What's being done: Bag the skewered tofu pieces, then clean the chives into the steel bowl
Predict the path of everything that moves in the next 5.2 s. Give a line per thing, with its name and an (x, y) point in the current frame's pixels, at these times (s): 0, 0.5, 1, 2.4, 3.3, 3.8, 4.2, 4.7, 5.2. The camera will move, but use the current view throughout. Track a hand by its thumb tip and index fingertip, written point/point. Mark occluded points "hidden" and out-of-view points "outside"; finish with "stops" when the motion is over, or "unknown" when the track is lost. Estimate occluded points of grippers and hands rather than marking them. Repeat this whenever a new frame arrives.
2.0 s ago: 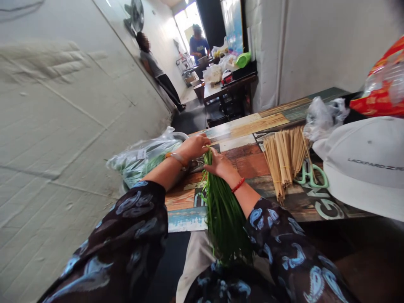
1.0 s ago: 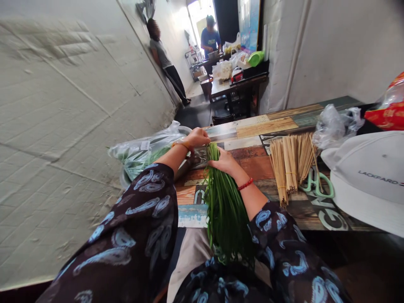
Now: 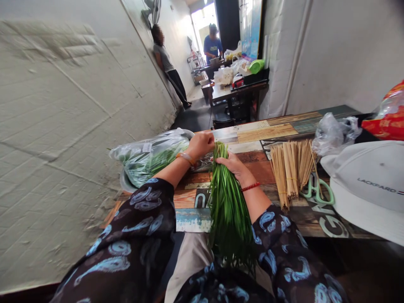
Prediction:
bunch of green chives: (229, 202) (233, 193) (239, 194) (231, 193) (212, 190) (202, 188) (203, 185) (192, 182) (188, 185)
left hand: (210, 142)/(212, 144) (211, 144)/(212, 143) (232, 151)/(228, 153) (229, 153)/(231, 153) (149, 193)/(152, 194) (162, 190)/(167, 173) (222, 199)/(217, 167) (202, 183)/(205, 166) (219, 179)/(219, 163)
right hand: (215, 161)/(215, 156) (229, 151)/(223, 149) (239, 145)/(228, 146) (231, 146)/(230, 143) unknown

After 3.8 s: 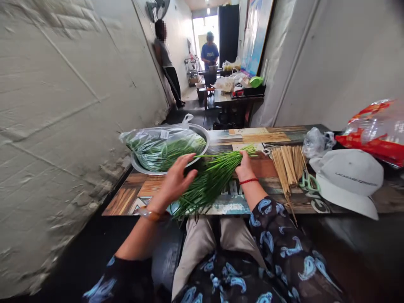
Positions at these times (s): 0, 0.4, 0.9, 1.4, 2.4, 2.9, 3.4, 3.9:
bunch of green chives: (211, 178) (214, 175) (201, 173) (197, 176) stops
left hand: (195, 169)/(197, 155) (236, 185)/(231, 158) (215, 172)/(219, 157) (232, 169)/(232, 155) (231, 157)/(236, 156) (230, 160)/(233, 153) (231, 158)/(233, 161) (229, 153)/(230, 159)
right hand: (239, 148)/(238, 151) (248, 156)/(247, 156) (258, 144)/(259, 143) (251, 150)/(249, 149) (242, 159)/(238, 157) (240, 155)/(239, 157) (238, 153)/(238, 156) (248, 145)/(248, 153)

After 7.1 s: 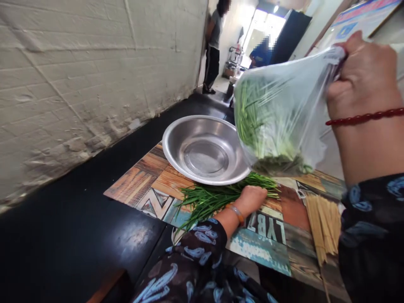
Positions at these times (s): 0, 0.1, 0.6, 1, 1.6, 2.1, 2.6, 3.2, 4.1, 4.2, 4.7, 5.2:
clear plastic bag of chives: (281, 114) (298, 130) (289, 158) (292, 167) (300, 173) stops
single chive stalk: hidden hidden hidden hidden hidden (355, 222) outside (299, 198) (288, 214) (309, 223) (317, 237) (293, 221)
left hand: (260, 196)/(261, 198) (260, 194)/(260, 196) (257, 192)/(258, 193) (260, 191)/(259, 193) (267, 195)/(265, 195) (248, 197)/(253, 186) (378, 205)/(357, 195) (220, 170)/(220, 160) (181, 179)/(186, 167) (203, 187)/(207, 173) (338, 231)/(313, 219) (312, 215)/(291, 214)
right hand: (340, 40)/(342, 46) (342, 61)/(350, 61) (331, 138)/(334, 137) (336, 153)/(338, 153) (286, 205)/(276, 200) outside/(366, 213) unknown

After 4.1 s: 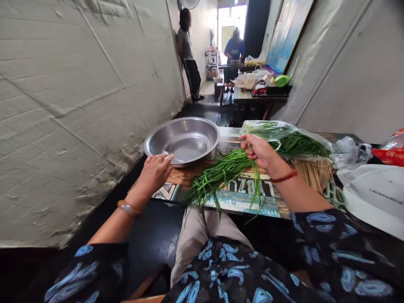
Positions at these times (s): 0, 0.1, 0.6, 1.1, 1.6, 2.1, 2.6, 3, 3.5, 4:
single chive stalk: (255, 167) (265, 166) (269, 172) (253, 168) (249, 168) (255, 166) (246, 173) (245, 163) (241, 162) (238, 161)
left hand: (172, 165)/(175, 157) (186, 165)/(188, 156) (278, 162)/(269, 162) (266, 160)/(256, 166) (258, 162)/(253, 164) (266, 158)/(257, 162) (259, 164)/(249, 168) (259, 160)/(249, 162) (254, 157)/(249, 160) (248, 156)/(247, 158)
right hand: (242, 137)/(239, 139) (258, 136)/(255, 138) (273, 156)/(267, 155) (266, 144)/(261, 152) (267, 148)/(257, 155) (263, 146)/(255, 153) (254, 158)/(251, 159) (256, 156)/(254, 156) (259, 154)/(256, 154) (268, 146)/(260, 148)

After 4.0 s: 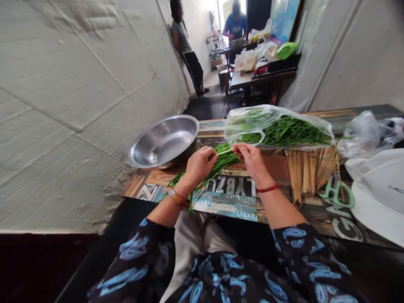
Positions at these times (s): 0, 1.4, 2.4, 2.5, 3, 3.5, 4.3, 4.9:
single chive stalk: (205, 164) hidden (214, 147) (212, 145) (191, 140) (198, 143) (220, 151) (218, 152)
single chive stalk: hidden hidden (228, 147) (228, 146) (228, 145) (228, 155) stops
left hand: (216, 157)/(216, 159) (205, 170)/(208, 160) (217, 147)/(222, 150) (214, 146)/(219, 148) (194, 136)/(199, 138) (204, 138)/(208, 142) (228, 153)/(227, 158) (227, 154)/(224, 159)
right hand: (238, 144)/(233, 146) (250, 152)/(246, 152) (236, 139)/(240, 148) (237, 137)/(240, 147) (248, 131)/(245, 137) (247, 131)/(246, 138) (225, 149)/(226, 144) (226, 154)/(228, 137)

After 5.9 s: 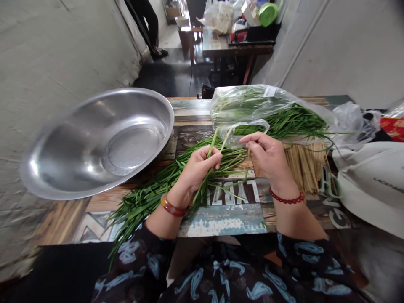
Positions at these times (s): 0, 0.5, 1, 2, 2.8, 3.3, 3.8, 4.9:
single chive stalk: (210, 151) (209, 154) (208, 153) (207, 154) (208, 154) (194, 148) (203, 153) (214, 159)
single chive stalk: (220, 151) (220, 156) (221, 153) (224, 153) (224, 150) (199, 145) (210, 149) (222, 157)
left hand: (225, 154)/(218, 161) (224, 157)/(218, 164) (225, 155)/(217, 162) (223, 154)/(218, 163) (226, 154)/(221, 161) (211, 144)/(210, 149) (221, 152)/(222, 154) (229, 163)/(225, 167)
right hand: (245, 142)/(239, 143) (227, 157)/(221, 155) (225, 153)/(223, 152) (232, 151)/(230, 152) (242, 142)/(240, 137) (241, 153)/(239, 158) (235, 162)/(234, 166) (228, 154)/(228, 159)

